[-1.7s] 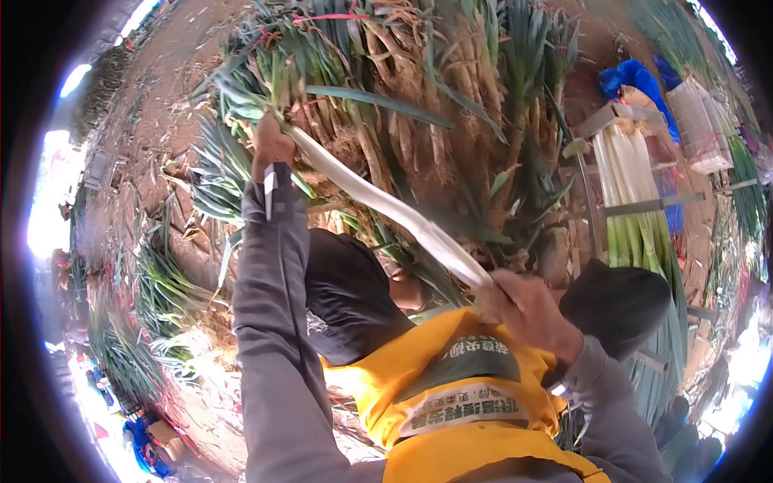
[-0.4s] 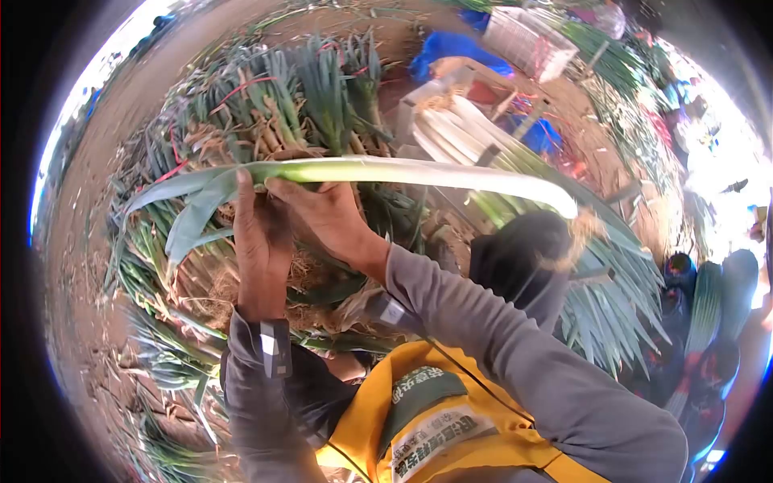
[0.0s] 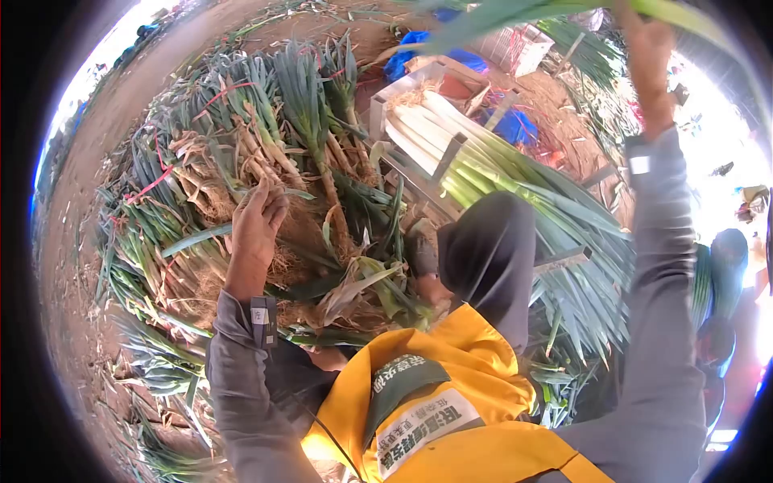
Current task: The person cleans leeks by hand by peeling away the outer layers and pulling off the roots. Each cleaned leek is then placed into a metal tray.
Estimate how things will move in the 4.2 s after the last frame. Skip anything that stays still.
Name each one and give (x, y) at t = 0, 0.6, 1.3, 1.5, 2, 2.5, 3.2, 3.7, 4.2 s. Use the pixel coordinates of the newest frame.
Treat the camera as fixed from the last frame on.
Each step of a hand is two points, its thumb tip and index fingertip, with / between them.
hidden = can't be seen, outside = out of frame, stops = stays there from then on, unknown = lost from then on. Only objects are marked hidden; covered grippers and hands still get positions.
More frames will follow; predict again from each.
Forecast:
long white leek with green leaves: (646, 8) (491, 176) (474, 180) (471, 180) hidden hidden hidden hidden hidden
small bunch of unpeeled leeks: hidden hidden hidden hidden hidden (195, 267) (176, 250) (180, 247) (142, 333)
left hand: (262, 180)/(273, 184) (359, 180)/(363, 187) (422, 135)/(413, 141) (423, 138)/(416, 140) (336, 143)/(341, 150) (148, 253)/(153, 249) (191, 259)/(202, 257) (143, 254)/(144, 245) (124, 363)/(117, 357)
right hand: (608, 3)/(615, 6) (496, 189)/(509, 180) (492, 199)/(495, 191) (493, 206)/(491, 197) (499, 158)/(493, 154) (251, 263)/(265, 257) (215, 270)/(226, 282) (277, 318)/(270, 302) (190, 352)/(193, 354)

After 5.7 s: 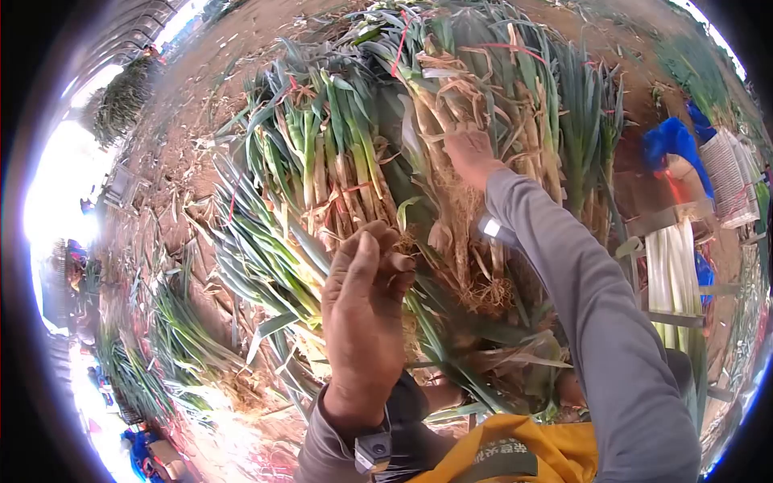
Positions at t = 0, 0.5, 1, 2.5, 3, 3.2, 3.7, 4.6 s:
thick leek with blue-green leaves: (444, 139) (459, 207) (541, 302) (348, 238) (373, 251) (391, 256) (472, 297) (374, 306)
left hand: (361, 243)/(377, 227) (370, 242)/(388, 230) (488, 262)/(504, 250) (294, 198)/(303, 177) (296, 206)/(342, 172) (321, 200)/(339, 172) (420, 233)/(463, 164) (260, 206)/(306, 173)
right hand: (448, 144)/(454, 137) (479, 334)/(479, 312) (611, 456)/(588, 451) (530, 383)/(530, 374) (458, 348)/(459, 315) (471, 342)/(479, 305) (498, 318)/(490, 283) (459, 377)/(463, 340)

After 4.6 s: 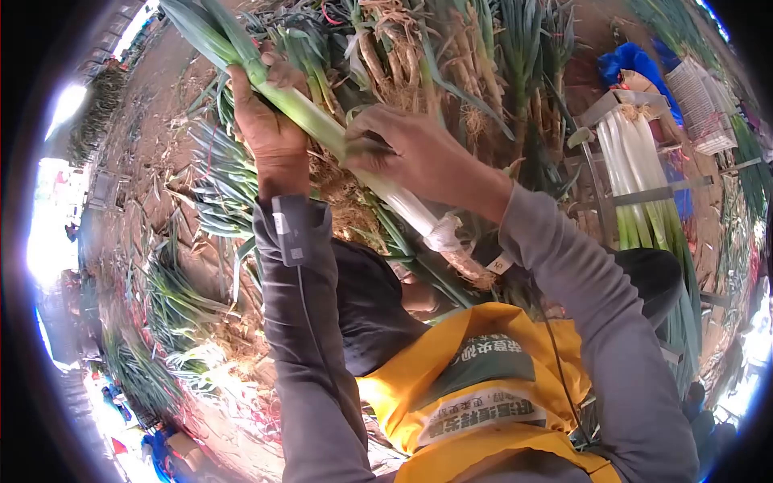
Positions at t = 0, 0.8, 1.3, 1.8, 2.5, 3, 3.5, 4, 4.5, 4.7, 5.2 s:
thick leek with blue-green leaves: (296, 109) (293, 135) (292, 135) (289, 129) (278, 131) (281, 127) (333, 87) (314, 93) (289, 105) (308, 94) (330, 83)
left hand: (229, 68)/(257, 45) (209, 94)/(229, 78) (203, 102)/(221, 91) (245, 88)/(261, 80) (221, 98)/(230, 88) (229, 96)/(238, 94) (286, 49)/(275, 46) (266, 51)/(250, 51) (250, 67)/(239, 61) (262, 57)/(261, 49) (302, 46)/(283, 48)
right hand: (368, 164)/(365, 128) (451, 252)/(443, 246) (428, 223)/(422, 190) (401, 227)/(398, 212) (420, 236)/(425, 221) (502, 298)/(504, 287) (408, 167)/(403, 139) (463, 260)/(451, 244) (494, 255)/(487, 248) (450, 191)/(444, 170) (414, 156)/(415, 150)

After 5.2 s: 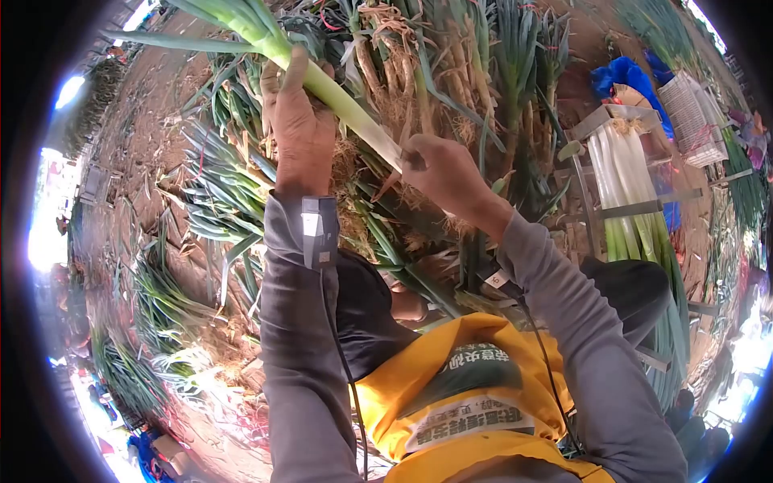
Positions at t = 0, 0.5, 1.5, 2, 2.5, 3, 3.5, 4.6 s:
thick leek with blue-green leaves: (326, 91) (308, 98) (667, 90) (747, 237) (674, 236) hidden hidden hidden
left hand: (301, 52)/(281, 52) (268, 60)/(252, 64) (498, 103)/(504, 105) (511, 119)/(517, 123) (542, 138)/(537, 145) (545, 161)/(539, 165) (506, 123)/(508, 129) (380, 96)/(394, 94)
right hand: (406, 167)/(408, 161) (454, 256)/(455, 244) (639, 96)/(638, 83) (743, 247)/(751, 239) (673, 241)/(677, 244) (677, 225)/(677, 221) (494, 92)/(495, 89) (425, 179)/(427, 176)

